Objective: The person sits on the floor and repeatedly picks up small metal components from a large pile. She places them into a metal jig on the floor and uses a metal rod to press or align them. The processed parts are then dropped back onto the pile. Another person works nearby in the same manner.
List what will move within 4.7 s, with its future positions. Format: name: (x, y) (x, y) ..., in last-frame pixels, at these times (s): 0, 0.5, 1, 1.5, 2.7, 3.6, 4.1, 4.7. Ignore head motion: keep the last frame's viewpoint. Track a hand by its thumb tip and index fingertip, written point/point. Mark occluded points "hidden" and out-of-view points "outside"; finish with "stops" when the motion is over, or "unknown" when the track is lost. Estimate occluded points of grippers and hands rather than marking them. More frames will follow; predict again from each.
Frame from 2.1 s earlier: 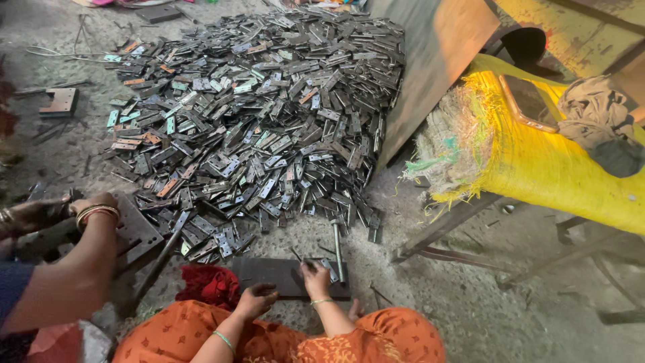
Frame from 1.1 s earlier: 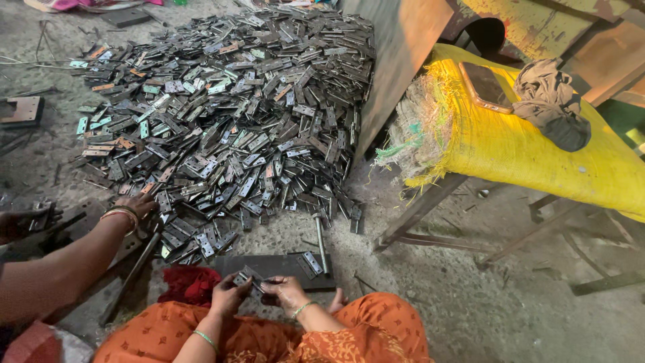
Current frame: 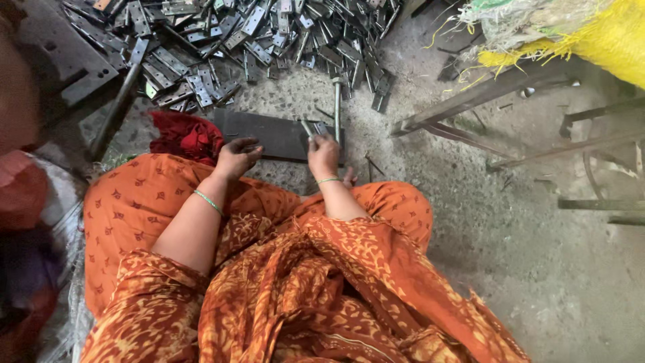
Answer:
thin metal hinge pin: hidden hidden hidden hidden hidden (319, 116) (308, 127) hidden
left hand: (267, 142)/(262, 132) (265, 150)/(261, 140) (256, 156)/(254, 148) (250, 159)/(251, 154) (251, 161)/(251, 157) (268, 146)/(265, 137) (269, 151)/(267, 143) (255, 168)/(255, 161)
right hand: (307, 136)/(312, 132) (308, 134)/(312, 134) (373, 109)/(375, 107) (360, 111)/(379, 115) (370, 111)/(374, 113) (320, 133)/(320, 129) (309, 154)/(309, 146) (372, 100)/(382, 102)

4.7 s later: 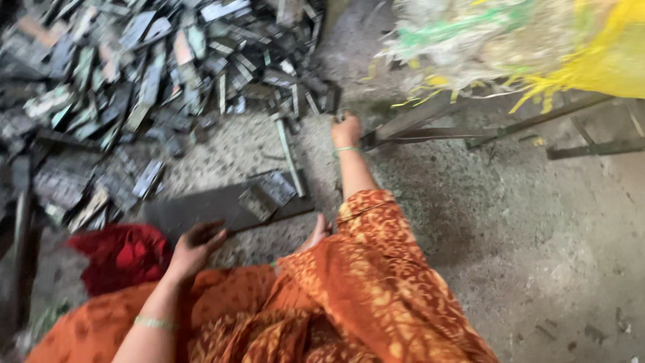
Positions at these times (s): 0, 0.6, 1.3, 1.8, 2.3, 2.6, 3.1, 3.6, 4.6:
shiny steel butt hinge: (332, 99) (332, 98) (265, 129) (205, 221) (211, 236) (205, 234) (213, 234) (209, 245) (221, 229)
left hand: (223, 235)/(221, 223) (211, 242)/(213, 235) (227, 215)/(226, 205) (213, 202)/(198, 189) (203, 203)/(188, 190) (199, 198)/(181, 188) (213, 203)/(200, 203) (218, 203)/(217, 201) (219, 206)/(208, 195)
right hand: (330, 113)/(341, 110) (320, 113)/(332, 108) (276, 120)/(272, 120) (222, 200)/(221, 199) (224, 204)/(225, 198) (228, 200)/(227, 198) (234, 200)/(235, 202) (236, 209)/(233, 206) (244, 205)/(244, 202)

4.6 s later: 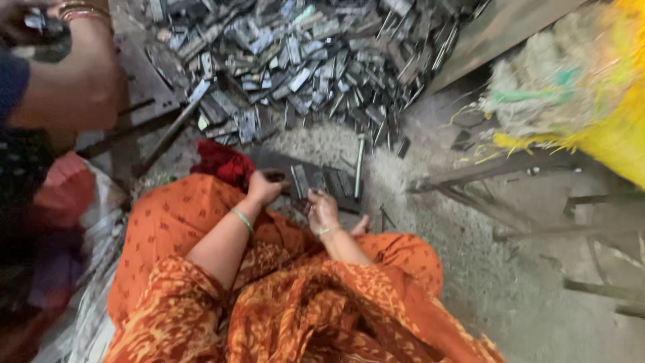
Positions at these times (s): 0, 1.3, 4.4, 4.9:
shiny steel butt hinge: (304, 183) (324, 192) (315, 198) (287, 200)
right hand: (308, 188)/(309, 187) (329, 195)/(332, 188) (296, 185)/(299, 178) (292, 192)/(296, 187)

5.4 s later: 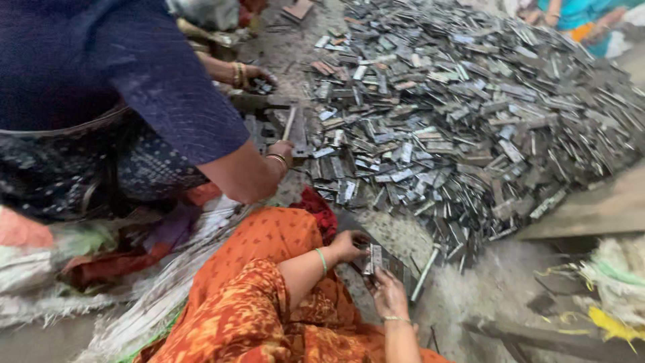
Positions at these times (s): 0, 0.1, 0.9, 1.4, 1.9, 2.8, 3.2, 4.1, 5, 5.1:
shiny steel butt hinge: (379, 261) (375, 258) (381, 266) (383, 262) (393, 271) (382, 261) (372, 266) hidden (391, 277) (391, 277)
left hand: (380, 252)/(377, 233) (381, 253)/(379, 237) (378, 261)/(381, 247) (379, 261)/(376, 246) (379, 257)/(376, 242) (358, 225)/(356, 216) (356, 224)/(354, 216) (361, 211)/(362, 205) (373, 219)/(370, 212) (373, 221)/(371, 213)
right hand: (378, 268)/(375, 265) (379, 268)/(377, 265) (389, 272)/(387, 271) (391, 270)/(395, 266) (396, 275)/(408, 268) (390, 280)/(393, 256) (377, 279)/(378, 255) (425, 258)/(424, 249) (435, 290)/(442, 279) (422, 290)/(426, 279)

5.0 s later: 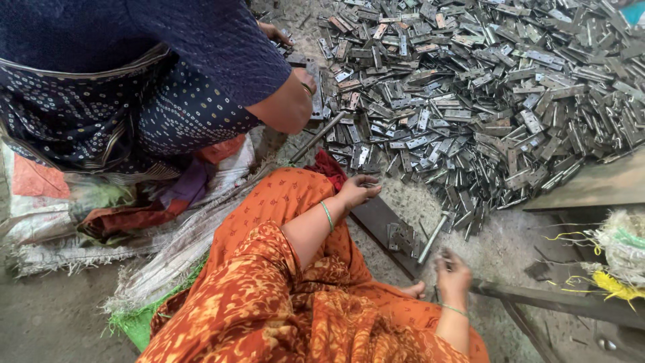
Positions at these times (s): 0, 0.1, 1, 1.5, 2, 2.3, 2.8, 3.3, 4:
left hand: (387, 185)/(383, 178) (387, 186)/(384, 179) (373, 171)/(377, 168) (375, 186)/(375, 179) (375, 194)/(377, 187) (375, 200)/(380, 192) (378, 184)/(380, 181) (375, 206)/(376, 202) (382, 201)/(382, 198)
right hand: (441, 255)/(447, 245) (428, 254)/(433, 245) (481, 253)/(460, 241) (459, 250)/(451, 246) (425, 250)/(422, 247) (411, 249)/(410, 245) (444, 230)/(442, 227) (446, 207)/(465, 199) (441, 206)/(442, 207)

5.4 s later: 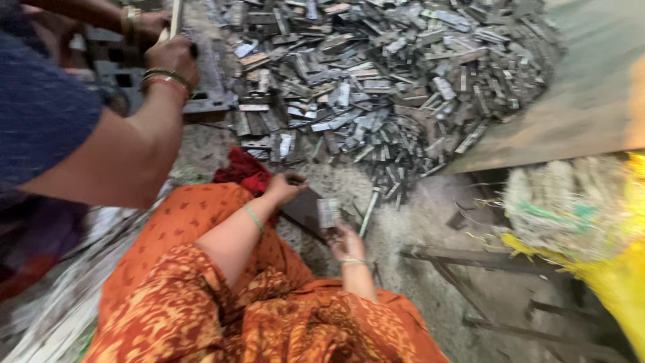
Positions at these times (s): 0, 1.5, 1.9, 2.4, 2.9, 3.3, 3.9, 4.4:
grey steel butt hinge: (329, 213) (356, 235) (344, 230) (346, 233) (346, 233) (346, 233) hidden hidden
folded silver hinge: hidden hidden hidden (401, 199) (403, 199) (401, 197) (352, 178) (322, 211)
left hand: (316, 182)/(310, 175) (302, 189)/(300, 182) (300, 190)/(297, 183) (305, 194)/(303, 187) (298, 203)/(298, 196) (295, 204)/(296, 197) (303, 188)/(300, 182) (307, 179)/(303, 172)
right hand: (339, 216)/(335, 215) (364, 237)/(362, 234) (327, 248)/(336, 233) (367, 228)/(372, 226) (398, 197)/(406, 198) (390, 198)/(403, 197) (352, 192)/(344, 192) (313, 203)/(314, 202)

